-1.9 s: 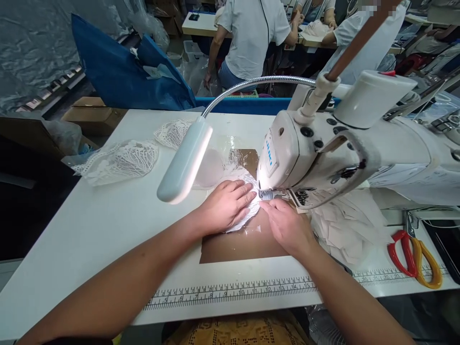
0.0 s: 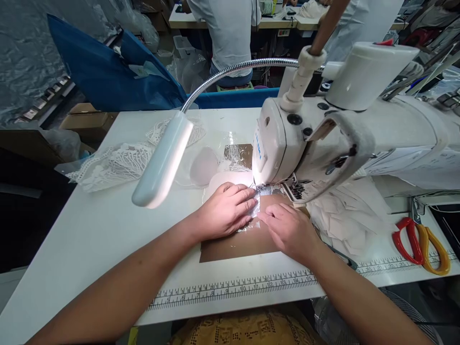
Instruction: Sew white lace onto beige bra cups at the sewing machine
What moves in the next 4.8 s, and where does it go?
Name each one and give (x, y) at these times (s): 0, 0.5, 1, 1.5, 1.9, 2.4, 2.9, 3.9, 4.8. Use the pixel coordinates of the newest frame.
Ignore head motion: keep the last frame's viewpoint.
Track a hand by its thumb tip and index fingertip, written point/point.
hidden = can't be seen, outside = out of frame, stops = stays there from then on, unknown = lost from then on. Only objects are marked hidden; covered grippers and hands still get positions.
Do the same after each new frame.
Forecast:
beige bra cup with white lace: (231, 195) (232, 194) (232, 194) (231, 191) (231, 188) (229, 179) (228, 179) (230, 201) (220, 180)
left hand: (251, 217)/(258, 203) (250, 220)/(259, 213) (251, 220)/(259, 211) (252, 212)/(258, 203) (251, 210)/(257, 199) (249, 201)/(255, 196) (250, 209)/(251, 187) (253, 224)/(258, 212) (242, 198)/(253, 189)
right hand: (273, 220)/(261, 219) (275, 220)/(258, 216) (275, 221)/(259, 219) (273, 221)/(261, 221) (273, 216)/(259, 212) (274, 207)/(259, 198) (277, 211)/(262, 201) (274, 230)/(269, 234) (271, 209)/(259, 197)

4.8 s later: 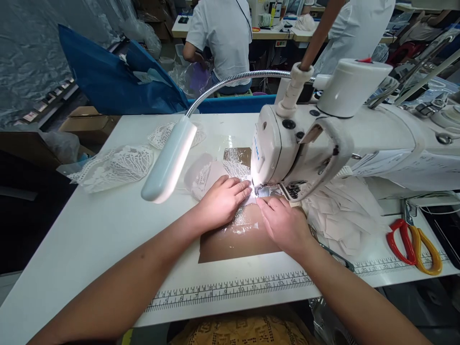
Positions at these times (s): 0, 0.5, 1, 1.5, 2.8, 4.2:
beige bra cup with white lace: (219, 182) (228, 180) (231, 222) (233, 234) (233, 265) (244, 264)
beige bra cup with white lace: (195, 172) (195, 172) (195, 172) (195, 172) (195, 172) (203, 193)
black thread snips: (336, 256) (323, 251) (311, 247) (321, 250) (249, 221) hidden
left hand: (241, 200)/(252, 191) (241, 201)/(244, 184) (240, 259)/(250, 262) (236, 217)/(238, 184) (245, 233)/(246, 230) (211, 194)/(209, 176)
right hand: (269, 210)/(257, 198) (276, 219)/(268, 207) (327, 256)/(308, 238) (328, 263)/(315, 248) (245, 226)/(243, 212) (256, 248)/(246, 248)

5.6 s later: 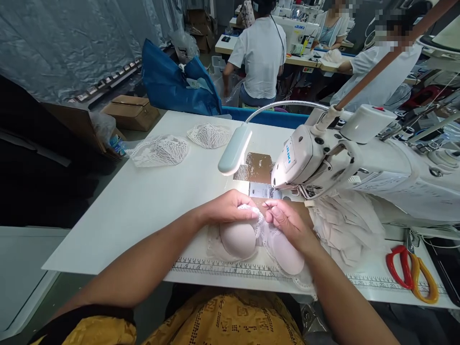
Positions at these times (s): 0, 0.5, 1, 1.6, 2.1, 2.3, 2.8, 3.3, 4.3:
beige bra cup with white lace: (287, 254) (287, 256) (289, 255) (286, 263) (287, 260) (287, 261) (287, 262) (286, 255) (207, 137)
beige bra cup with white lace: (236, 238) (238, 241) (243, 240) (240, 238) (239, 237) (239, 239) (239, 244) (235, 247) (165, 156)
black thread snips: (268, 206) (266, 216) (272, 215) (270, 215) (268, 210) (266, 214) (261, 217) (298, 231) (213, 165)
left hand: (258, 217)/(257, 219) (262, 220)/(246, 224) (238, 230)/(244, 221) (255, 219)/(257, 210) (260, 215)/(257, 218) (262, 216)/(256, 221) (265, 224)/(243, 223) (244, 240)/(241, 230) (175, 164)/(168, 143)
right hand: (270, 210)/(261, 208) (260, 218)/(259, 216) (260, 219)/(262, 223) (258, 217)/(261, 224) (269, 212)/(263, 207) (263, 218)/(260, 213) (260, 219)/(259, 219) (285, 237)/(288, 230) (215, 168)/(204, 161)

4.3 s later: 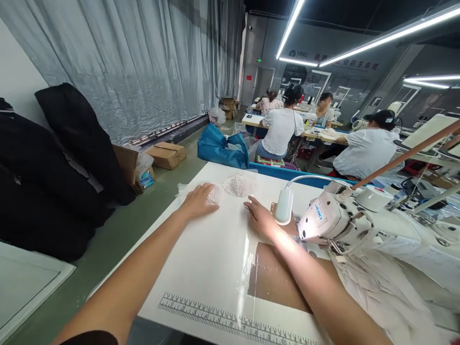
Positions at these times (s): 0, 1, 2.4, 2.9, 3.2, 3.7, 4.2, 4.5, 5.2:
black thread snips: (250, 210) outside outside stops
beige bra cup with white lace: hidden hidden (296, 311) outside outside outside outside (309, 342) (301, 286)
beige bra cup with white lace: hidden hidden (290, 329) (228, 286) (205, 255) stops
left hand: (217, 204)/(213, 187) (406, 282)/(412, 267) (301, 303)/(292, 265) (239, 252)/(228, 251) (208, 230)/(203, 215) (269, 326)/(281, 317) outside/(296, 293) outside (282, 300)/(287, 290)
right hand: (252, 212)/(242, 205) outside/(389, 315) (304, 311)/(300, 287) (345, 329)/(342, 329) unknown

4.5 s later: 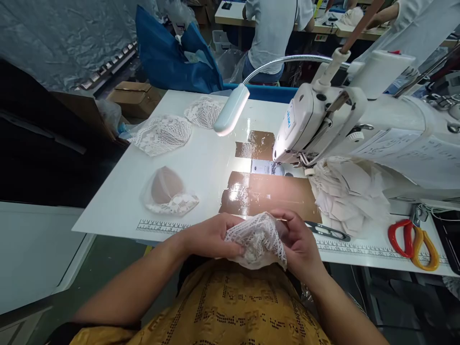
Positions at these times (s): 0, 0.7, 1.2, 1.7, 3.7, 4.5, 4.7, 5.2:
beige bra cup with white lace: (257, 241) (256, 203) (257, 207) (244, 235) (263, 214) (258, 236) (240, 202) (244, 176)
left hand: (246, 255)/(256, 247) (233, 217)/(245, 208) (227, 275)/(216, 277) (247, 239)/(244, 234) (236, 221)/(238, 209) (269, 219)/(260, 222) (242, 182)/(233, 189) (273, 188)/(268, 197)
right hand: (261, 243)/(265, 220) (274, 215)/(275, 225) (273, 215)/(277, 218) (254, 224)/(257, 232) (289, 199)/(288, 202) (267, 217)/(270, 224) (282, 206)/(277, 204) (289, 185)/(277, 185)

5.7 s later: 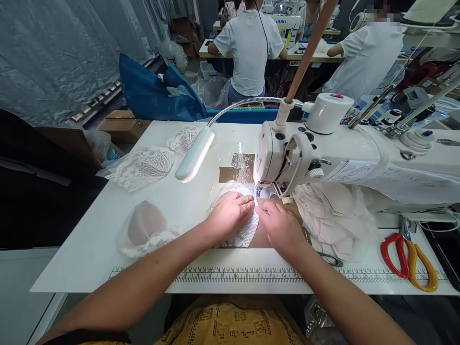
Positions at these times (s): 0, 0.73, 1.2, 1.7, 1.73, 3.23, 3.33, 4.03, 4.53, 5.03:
beige bra cup with white lace: (234, 213) (236, 198) (234, 192) (206, 212) (206, 212) (138, 231) stops
beige bra cup with white lace: (146, 229) (146, 229) (146, 229) (146, 229) (144, 236) hidden hidden (231, 278) (233, 267) (234, 252)
left hand: (254, 211)/(258, 207) (251, 200)/(258, 194) (251, 202)/(255, 189) (162, 201)/(162, 192) (152, 204)/(153, 198) (170, 245)/(168, 220) (184, 265)/(184, 222) (210, 322)/(236, 247) (217, 279)/(224, 254) (209, 250)/(218, 240)
right hand: (268, 215)/(259, 214) (270, 213)/(257, 203) (272, 215)/(257, 203) (269, 213)/(257, 208) (269, 213)/(257, 208) unknown

